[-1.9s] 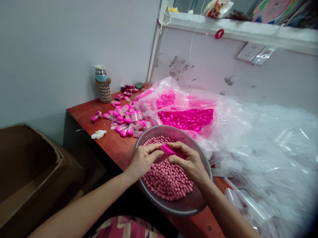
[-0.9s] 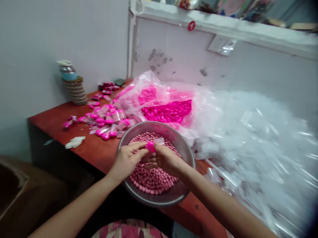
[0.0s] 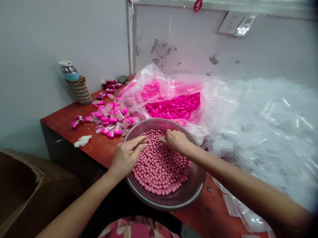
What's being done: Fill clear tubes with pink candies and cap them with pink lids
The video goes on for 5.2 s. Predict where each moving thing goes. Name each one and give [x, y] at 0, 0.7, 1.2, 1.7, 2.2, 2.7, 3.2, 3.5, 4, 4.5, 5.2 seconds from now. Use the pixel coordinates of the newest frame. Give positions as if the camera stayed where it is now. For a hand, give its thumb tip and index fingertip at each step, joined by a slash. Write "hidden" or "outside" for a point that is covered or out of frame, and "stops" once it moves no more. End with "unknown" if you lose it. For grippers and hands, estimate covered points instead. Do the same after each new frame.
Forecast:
clear plastic tube: [161, 140] [155, 142] [154, 143] [153, 144] [159, 152] [154, 146] [151, 143] [146, 139] [149, 148] [147, 147] [150, 151]
pink flip lid: hidden hidden hidden hidden hidden hidden hidden [156, 124] [160, 151] [156, 146] [152, 146]
left hand: [145, 144]/[147, 136] [139, 143]/[143, 138] [136, 141]/[140, 136] [152, 147]/[158, 143] [157, 155]/[164, 152] [154, 145]/[157, 142] [150, 141]/[155, 137] [145, 137]/[148, 132] [150, 147]/[155, 142] [149, 144]/[152, 140] [149, 149]/[155, 143]
right hand: [161, 138]/[167, 136] [155, 146]/[157, 142] [144, 153]/[137, 150] [155, 154]/[151, 143] [162, 159]/[158, 155] [170, 116]/[170, 117] [166, 108]/[166, 109] [163, 121]/[163, 122] [158, 145]/[161, 145] [158, 149]/[151, 142] [159, 150]/[150, 143]

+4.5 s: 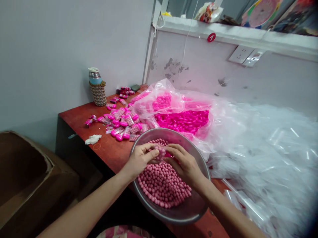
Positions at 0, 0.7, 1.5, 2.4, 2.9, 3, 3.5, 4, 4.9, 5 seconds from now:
clear plastic tube: [158, 154] [161, 158] hidden [154, 135] hidden hidden hidden hidden hidden hidden
pink flip lid: [167, 154] [164, 154] [171, 159] [159, 128] hidden hidden hidden hidden hidden hidden
clear plastic tube: hidden hidden hidden hidden [232, 195] [232, 195] [215, 169] [163, 158] [151, 166] [154, 161]
left hand: [161, 151]/[164, 148] [160, 156]/[166, 152] [163, 159]/[169, 153] [156, 132]/[156, 125] [164, 146]/[162, 138] [166, 150]/[164, 142] [172, 164]/[174, 155] [163, 159]/[164, 158] [151, 144]/[154, 138] [152, 146]/[155, 138]
right hand: [168, 158]/[163, 150] [170, 159]/[163, 151] [179, 159]/[174, 152] [194, 148]/[182, 147] [230, 193]/[236, 195] [229, 193]/[235, 193] [213, 176]/[213, 160] [166, 162]/[162, 157] [151, 173]/[147, 167] [156, 170]/[151, 160]

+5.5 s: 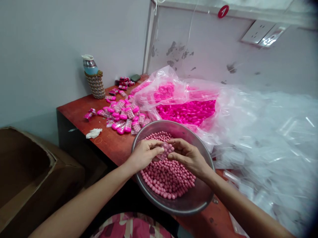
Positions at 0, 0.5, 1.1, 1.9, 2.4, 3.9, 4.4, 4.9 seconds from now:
clear plastic tube: hidden hidden hidden hidden hidden hidden [255, 197] [238, 182]
left hand: [165, 149]/[171, 145] [164, 151]/[168, 145] [165, 144]/[168, 140] [165, 151]/[172, 151] [160, 155]/[169, 153] [162, 149]/[169, 144] unknown
right hand: [170, 155]/[168, 144] [176, 158]/[176, 157] [172, 116]/[172, 117] [169, 153]/[173, 146] [165, 157]/[169, 159] [167, 145]/[163, 148] [236, 154]/[224, 152] unknown

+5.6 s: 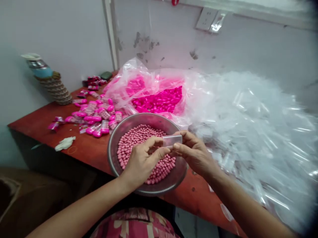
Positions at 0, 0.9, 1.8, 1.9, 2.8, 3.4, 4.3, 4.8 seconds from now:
clear plastic tube: [172, 140] [130, 148] [137, 138] [139, 140] [131, 136] [137, 138] [136, 136] [136, 134]
left hand: [167, 148]/[167, 146] [119, 132]/[124, 129] [140, 139]/[142, 134] [142, 142]/[144, 135] [138, 139]/[140, 132] [139, 141]/[139, 133] [139, 138]/[142, 135] [137, 135]/[140, 131]
right hand: [176, 145]/[174, 137] [133, 156]/[129, 151] [149, 134]/[147, 132] [151, 128]/[148, 126] [147, 128]/[143, 127] [148, 142]/[146, 144] [158, 105]/[157, 107] unknown

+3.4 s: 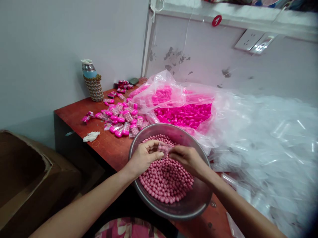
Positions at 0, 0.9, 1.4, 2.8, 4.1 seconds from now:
left hand: [166, 154]/[166, 146] [166, 150]/[168, 147] [164, 147]/[165, 143] [160, 143]/[164, 140] [163, 149]/[166, 141]
right hand: [170, 155]/[168, 157] [183, 118]/[181, 120] unknown

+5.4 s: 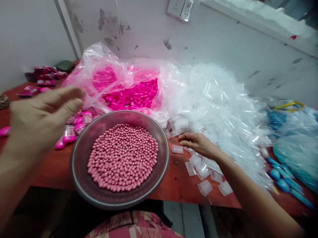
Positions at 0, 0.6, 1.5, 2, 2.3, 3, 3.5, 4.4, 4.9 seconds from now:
clear plastic tube: [177, 149] [179, 143] [99, 155] [108, 145] [114, 152] [107, 145] [106, 142] [94, 145] [95, 146]
pink flip lid: hidden hidden hidden hidden hidden hidden hidden [111, 125] [112, 136]
left hand: [80, 96]/[76, 86] [109, 142]/[106, 132] [80, 143]/[86, 131] [109, 150]/[112, 137] [113, 156]/[119, 145] [107, 146]/[111, 139] [105, 143]/[110, 137] [94, 144]/[99, 136] [93, 144]/[100, 138]
right hand: [180, 142]/[179, 142] [179, 144]/[175, 138] [99, 161]/[96, 154] [114, 151]/[110, 137] [120, 159]/[116, 150] [132, 115]/[132, 116] [115, 100]/[121, 102] [115, 124]/[110, 116] [112, 134]/[107, 125]

